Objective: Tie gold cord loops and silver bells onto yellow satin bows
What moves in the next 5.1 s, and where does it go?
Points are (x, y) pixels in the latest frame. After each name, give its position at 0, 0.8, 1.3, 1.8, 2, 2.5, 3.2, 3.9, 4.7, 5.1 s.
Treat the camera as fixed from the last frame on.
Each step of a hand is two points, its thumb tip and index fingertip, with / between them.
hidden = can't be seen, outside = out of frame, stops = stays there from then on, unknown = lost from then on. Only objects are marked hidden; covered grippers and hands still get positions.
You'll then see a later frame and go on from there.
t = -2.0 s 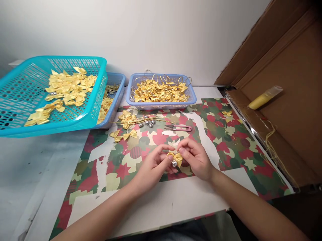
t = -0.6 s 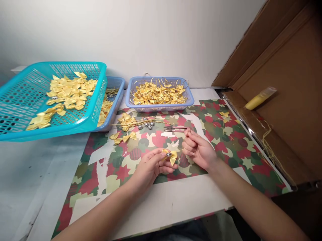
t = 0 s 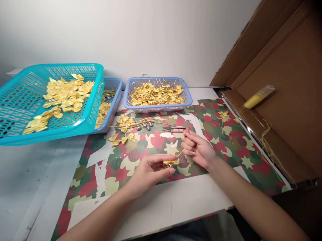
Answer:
yellow satin bow with silver bell: (171, 163) (167, 177) hidden hidden hidden hidden (159, 168) stops
gold cord piece: hidden hidden hidden hidden hidden hidden hidden hidden (136, 131) (147, 141)
needle with thin thread: (181, 153) (174, 160) hidden hidden hidden (158, 142) (156, 139) (156, 148) (155, 151) (156, 154)
left hand: (176, 170)/(177, 159) (162, 178)/(171, 178) (153, 164)/(158, 163) (170, 142)/(173, 151) (159, 151)/(161, 158) (165, 172)/(166, 165) (164, 166)/(164, 167) (122, 137)/(117, 123) (132, 138)/(133, 141) (135, 154)/(139, 161)
right hand: (185, 132)/(187, 136) (170, 136)/(176, 140) (149, 127)/(147, 126) (147, 121)/(157, 123) (154, 123)/(161, 127) (149, 131)/(150, 127) (142, 122)/(142, 117) (139, 119)/(138, 121) (143, 135)/(140, 133) (161, 142)/(159, 145)

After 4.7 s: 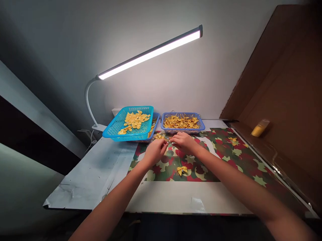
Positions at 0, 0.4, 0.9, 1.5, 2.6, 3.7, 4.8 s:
gold cord piece: (169, 141) (175, 149) (181, 148) (182, 152) (185, 157) (185, 158) (188, 157)
needle with thin thread: (180, 157) (180, 159) (179, 159) (180, 158) hidden (179, 149) hidden
left hand: (167, 144)/(166, 148) (167, 156)/(170, 160) (178, 148)/(178, 155) (181, 149)/(182, 151) (182, 156)/(184, 154) (183, 155)/(184, 157) (183, 156)/(185, 154)
right hand: (173, 144)/(171, 143) (184, 150)/(182, 154) (186, 149)/(185, 153) (182, 152)/(186, 154) (185, 153)/(185, 154) (185, 153)/(184, 156) (185, 153)/(184, 157)

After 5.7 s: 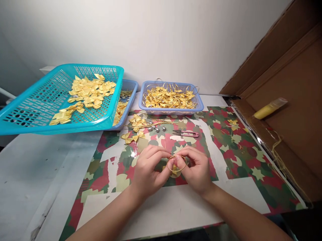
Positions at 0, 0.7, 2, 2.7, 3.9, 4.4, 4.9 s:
gold cord piece: (177, 164) (176, 165) (176, 169) (174, 169) (175, 171) stops
left hand: (172, 159)/(172, 162) (171, 158)/(171, 163) (171, 161)/(170, 169) (172, 159)/(172, 167) stops
right hand: (177, 156)/(175, 162) (178, 157)/(175, 159) (179, 161)/(181, 171) (178, 164)/(180, 169) (178, 161)/(180, 172) (177, 162)/(179, 173) (179, 162)/(183, 172)

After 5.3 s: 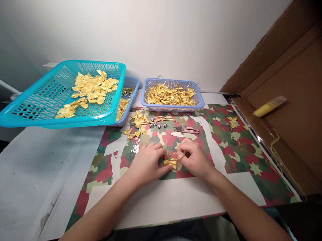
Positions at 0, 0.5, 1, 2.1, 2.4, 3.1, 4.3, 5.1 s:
yellow satin bow with silver bell: (171, 164) (168, 157) (170, 155) (170, 153) (170, 153) (170, 157) (172, 156) (164, 146)
gold cord piece: (178, 158) (176, 163) (177, 163) (175, 161) (174, 160) (173, 155) (174, 159) (158, 141)
needle with thin thread: (167, 147) (167, 147) (168, 146) (168, 147) (168, 147) hidden (182, 159) (170, 160)
left hand: (172, 167)/(164, 163) (172, 160)/(167, 161) (174, 159)/(171, 159) (175, 156)/(169, 164) (175, 155)/(170, 163) (173, 161)/(167, 167) (170, 158)/(170, 163) (165, 144)/(155, 153)
right hand: (178, 154)/(184, 161) (175, 156)/(179, 165) (176, 155)/(178, 164) (176, 154)/(178, 163) (176, 154)/(178, 162) (174, 154)/(173, 161) (192, 153)/(187, 157) (181, 171)/(177, 179)

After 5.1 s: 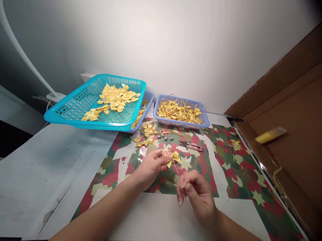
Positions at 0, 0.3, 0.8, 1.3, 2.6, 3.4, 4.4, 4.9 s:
yellow satin bow with silver bell: (174, 158) (173, 159) (174, 160) (173, 156) (176, 161) (180, 165) stops
gold cord piece: (168, 153) (166, 156) (171, 165) (166, 153) (166, 161) (172, 172) (167, 165) (169, 167)
needle with thin thread: (178, 172) (184, 167) (188, 170) (180, 171) (181, 167) hidden hidden hidden
left hand: (174, 156)/(163, 163) (174, 159)/(163, 162) (171, 160)/(166, 166) (174, 155)/(165, 160) (176, 161)/(171, 164) (179, 165)/(172, 173) (179, 162)/(168, 171) (180, 165)/(169, 172)
right hand: (187, 184)/(183, 192) (185, 168)/(184, 175) (198, 168)/(195, 177) (192, 175)/(189, 183) (184, 170)/(180, 172) (183, 171)/(183, 171) (188, 171)/(189, 181) (188, 171)/(190, 182)

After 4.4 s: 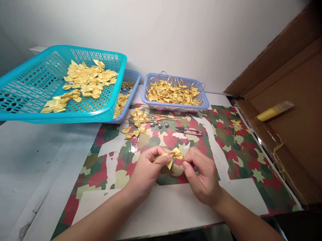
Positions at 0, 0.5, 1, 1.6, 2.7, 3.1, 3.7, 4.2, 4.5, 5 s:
yellow satin bow with silver bell: (175, 156) (176, 157) (178, 158) (179, 161) (178, 167) (178, 168) (178, 166) (178, 163) (178, 161) (178, 159)
gold cord piece: (162, 158) (163, 160) (168, 168) (168, 171) (166, 159) (166, 157) (164, 156) (168, 153) (169, 152) (170, 150)
left hand: (176, 154)/(164, 164) (177, 157)/(165, 165) (174, 158)/(167, 168) (177, 161)/(167, 171) (177, 163)/(165, 167) (178, 164)/(170, 169) (179, 160)/(168, 169) (177, 157)/(170, 167) stops
right hand: (186, 162)/(189, 173) (187, 162)/(190, 174) (187, 164)/(190, 176) (188, 167)/(191, 177) (191, 167)/(197, 178) (191, 169)/(197, 179) (189, 165)/(193, 177) (187, 163)/(190, 174) (187, 162)/(191, 172) (186, 160)/(191, 171)

